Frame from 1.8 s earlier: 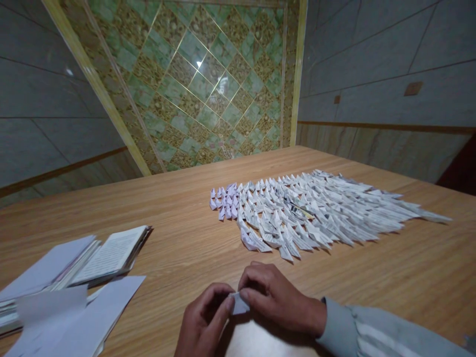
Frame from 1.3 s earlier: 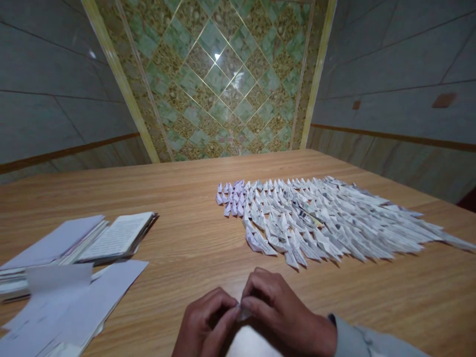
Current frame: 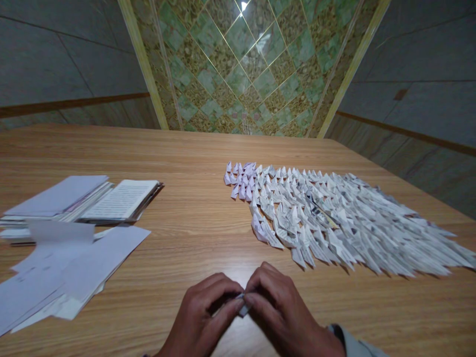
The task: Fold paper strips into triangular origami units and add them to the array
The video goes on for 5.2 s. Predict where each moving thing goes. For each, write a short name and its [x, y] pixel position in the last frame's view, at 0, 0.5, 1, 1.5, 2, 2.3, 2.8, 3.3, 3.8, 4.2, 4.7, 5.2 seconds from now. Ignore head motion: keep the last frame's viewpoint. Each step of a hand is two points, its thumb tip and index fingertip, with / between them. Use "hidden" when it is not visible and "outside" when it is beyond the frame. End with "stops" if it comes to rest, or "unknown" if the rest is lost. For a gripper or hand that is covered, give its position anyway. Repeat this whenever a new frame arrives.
small lavender paper boat: [244, 304] [243, 307] [241, 271] [242, 288] [246, 284] [242, 288] [240, 285] [242, 286] [236, 281] [230, 277] [216, 242] [221, 191]
left hand: [245, 299]/[246, 310] [239, 295]/[241, 315] [217, 265]/[219, 276] [223, 278]/[223, 288] [238, 291]/[230, 285] [245, 298]/[242, 291] [240, 284]/[239, 293] [237, 276]/[235, 294] [236, 279]/[233, 276] [226, 262]/[232, 255] [192, 238]/[194, 224] [199, 245]/[201, 231]
right hand: [243, 294]/[248, 307] [247, 289]/[251, 306] [270, 266]/[266, 279] [242, 307]/[241, 304] [243, 295]/[247, 300] [245, 296]/[247, 305] [252, 287]/[252, 285] [245, 290]/[251, 309] [246, 283]/[248, 315] [241, 282]/[240, 303] [231, 248]/[232, 251] [215, 200]/[220, 194]

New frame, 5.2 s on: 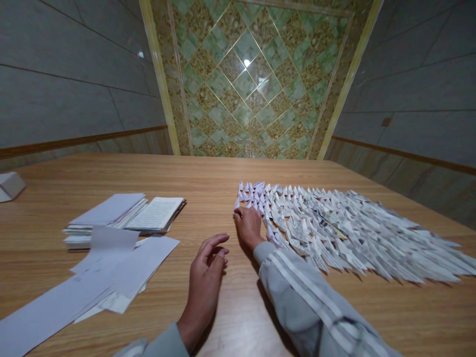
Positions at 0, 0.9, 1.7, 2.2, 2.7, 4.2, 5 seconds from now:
lavender paper sheet: [108, 209] [108, 209] [108, 209] [108, 209] [108, 209] [108, 209] [122, 202]
left hand: [227, 248]/[226, 238] [231, 252]/[233, 243] [229, 253]/[232, 245] [232, 254]/[236, 248] [232, 255]/[236, 248] [231, 258]/[242, 253] [130, 203]/[126, 198]
right hand: [233, 214]/[236, 209] [239, 213]/[243, 206] [232, 203]/[235, 196] [239, 203]/[239, 196] [234, 213]/[233, 206] [237, 210]/[237, 205] [268, 311]/[265, 331]

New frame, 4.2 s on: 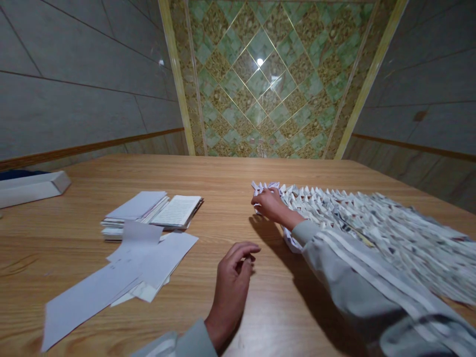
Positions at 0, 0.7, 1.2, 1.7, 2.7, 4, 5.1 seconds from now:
lavender paper sheet: [138, 205] [150, 199] [149, 190] [148, 180] [297, 306] [289, 294] [289, 290]
left hand: [250, 258]/[261, 254] [156, 200]/[151, 195] unknown
right hand: [253, 210]/[253, 205] [289, 316]/[286, 336] unknown

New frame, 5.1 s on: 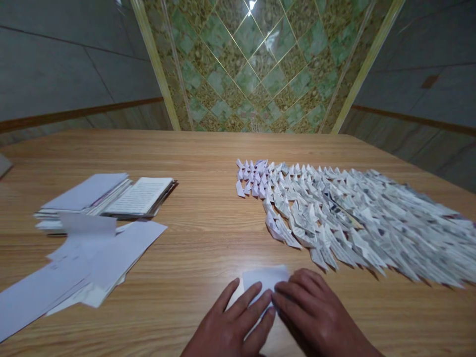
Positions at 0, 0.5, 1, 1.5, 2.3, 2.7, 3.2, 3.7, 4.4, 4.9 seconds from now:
lavender paper sheet: [266, 284] [267, 289] [266, 285] [264, 280] [267, 291] [273, 292] [266, 288] [267, 284] [272, 296] [277, 308]
left hand: [271, 355]/[271, 313] outside/[263, 318] [257, 304]/[254, 317] [261, 298]/[256, 312] [250, 277]/[249, 297] [249, 291]/[259, 295] [260, 317]/[268, 304] [254, 308]/[263, 307] [264, 328]/[271, 321] [267, 325]/[275, 327]
right hand: [289, 306]/[274, 294] [295, 321]/[277, 307] [271, 307]/[279, 316] [273, 298]/[268, 303] [298, 271]/[285, 253] [291, 302]/[283, 307] [276, 313]/[279, 319] [283, 302]/[286, 317] [275, 301]/[275, 301] [269, 298]/[274, 303]

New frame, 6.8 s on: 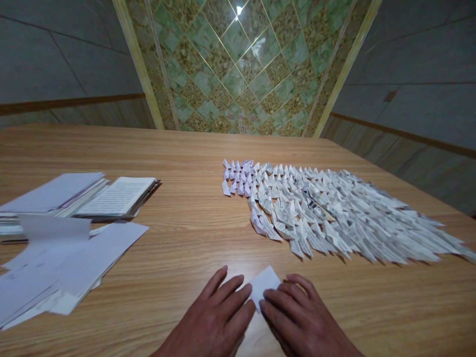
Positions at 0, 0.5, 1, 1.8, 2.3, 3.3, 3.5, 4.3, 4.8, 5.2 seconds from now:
lavender paper sheet: [263, 286] [265, 289] [262, 289] [248, 285] [251, 283] [242, 284] [241, 289] [243, 276] stops
left hand: [248, 320]/[256, 308] [251, 328]/[258, 309] [252, 330]/[262, 308] [222, 297]/[235, 302] [229, 298]/[245, 300] [241, 300]/[245, 302] [243, 302]/[243, 306] [236, 292]/[235, 300] [230, 290]/[224, 294] [231, 286]/[229, 289]
right hand: [276, 319]/[261, 310] [276, 321]/[268, 306] [286, 305]/[274, 301] [247, 308]/[249, 294] [257, 296]/[245, 288] [259, 272]/[245, 271] [255, 292]/[239, 292] [247, 301]/[251, 303] [246, 297]/[249, 298] [246, 299]/[244, 295]

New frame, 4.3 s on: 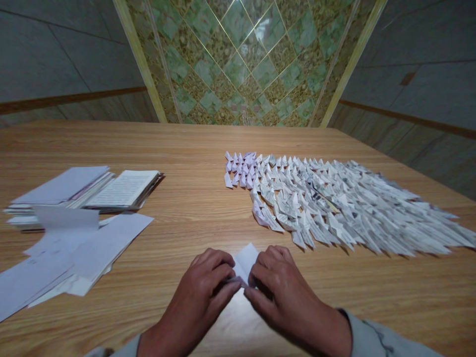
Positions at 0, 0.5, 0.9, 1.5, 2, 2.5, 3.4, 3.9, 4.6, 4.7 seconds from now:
left hand: [237, 279]/[236, 286] [232, 277]/[226, 281] [233, 273]/[230, 276] [239, 277]/[240, 281] [245, 298]/[247, 286] [239, 321]/[252, 291] [239, 323]/[253, 295] [241, 324]/[253, 294] [234, 317]/[256, 296] [234, 317]/[256, 295]
right hand: [248, 288]/[251, 289] [247, 284]/[251, 285] [247, 286]/[246, 282] [248, 285]/[250, 282] [247, 282]/[254, 290] [261, 284]/[264, 289] [250, 278]/[260, 273] [256, 286]/[253, 288] [258, 271]/[258, 272] [258, 271]/[258, 272]

